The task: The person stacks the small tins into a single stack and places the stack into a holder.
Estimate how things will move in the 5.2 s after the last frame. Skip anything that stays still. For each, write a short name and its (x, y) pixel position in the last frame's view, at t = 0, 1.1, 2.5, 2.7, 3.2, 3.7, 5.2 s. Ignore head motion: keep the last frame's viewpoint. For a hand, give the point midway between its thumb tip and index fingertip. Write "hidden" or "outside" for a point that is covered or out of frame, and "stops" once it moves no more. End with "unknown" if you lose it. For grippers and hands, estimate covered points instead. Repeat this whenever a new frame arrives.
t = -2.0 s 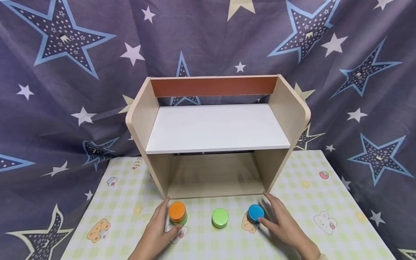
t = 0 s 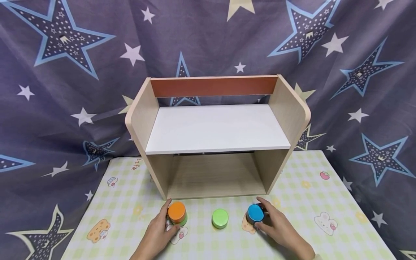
blue round tin: (255, 214) (250, 212) (236, 210) (233, 211) (226, 210) (219, 209) (200, 204)
right hand: (250, 209) (244, 207) (230, 206) (227, 206) (221, 206) (213, 205) (194, 201)

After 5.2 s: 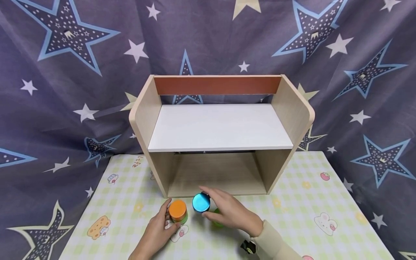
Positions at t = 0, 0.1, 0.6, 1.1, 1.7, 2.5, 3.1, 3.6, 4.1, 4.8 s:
blue round tin: (202, 203) (200, 203) (194, 203) (186, 204) (178, 206) stops
right hand: (195, 199) (194, 199) (189, 199) (180, 200) (172, 201) (170, 202) (169, 201) (171, 200) (182, 197) (199, 198)

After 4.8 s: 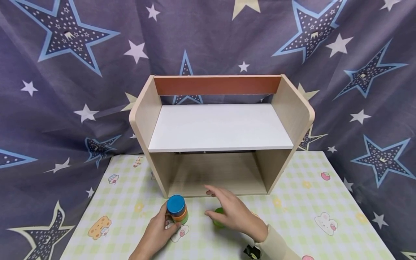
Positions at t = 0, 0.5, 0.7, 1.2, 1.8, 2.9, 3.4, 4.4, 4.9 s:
right hand: (199, 198) (208, 199) (212, 199) (216, 201) (218, 206) (217, 212) (216, 212) (216, 211) (217, 209)

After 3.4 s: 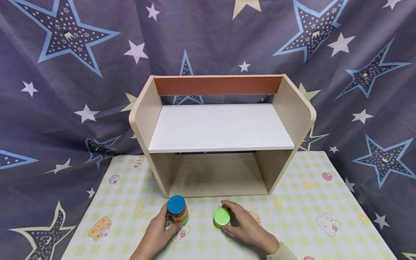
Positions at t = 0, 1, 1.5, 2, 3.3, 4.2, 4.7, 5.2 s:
light green round tin: (222, 217) (222, 216) (223, 214) (223, 213) (219, 211) (212, 207) (207, 206) (202, 202)
right hand: (217, 212) (217, 211) (218, 209) (218, 209) (214, 207) (206, 203) (202, 201) (196, 197)

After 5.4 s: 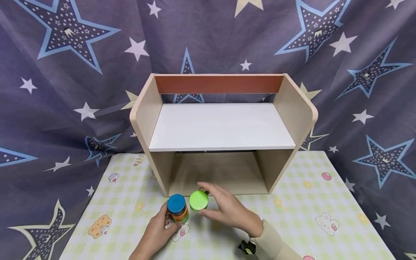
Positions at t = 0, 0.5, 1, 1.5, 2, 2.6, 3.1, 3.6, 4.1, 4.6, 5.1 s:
light green round tin: (199, 201) (193, 200) (188, 199) (183, 199) (177, 200) stops
right hand: (193, 197) (187, 196) (182, 194) (177, 194) (171, 194) (167, 195) (167, 195) (168, 195) (173, 195) (180, 195) (186, 197)

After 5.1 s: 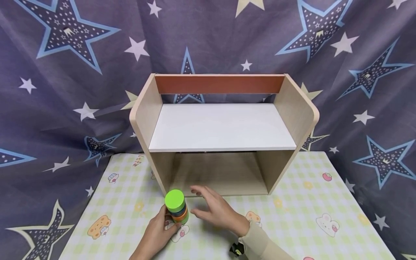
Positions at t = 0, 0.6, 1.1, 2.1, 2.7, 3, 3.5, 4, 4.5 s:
orange-lidded tin with green body: (180, 217) (180, 217) (180, 217) (180, 217) (180, 216) (180, 217) (182, 216) (189, 215) (196, 214)
blue round tin: (177, 212) (177, 212) (177, 212) (178, 212) (178, 211) (178, 212) (181, 212) (188, 212) (196, 210)
light green round tin: (175, 201) (175, 201) (175, 201) (175, 201) (174, 200) (175, 201) (178, 201) (186, 199) (194, 198)
right hand: (186, 198) (186, 200) (184, 202) (176, 209) (176, 209) (176, 209) (178, 209) (184, 209) (192, 208)

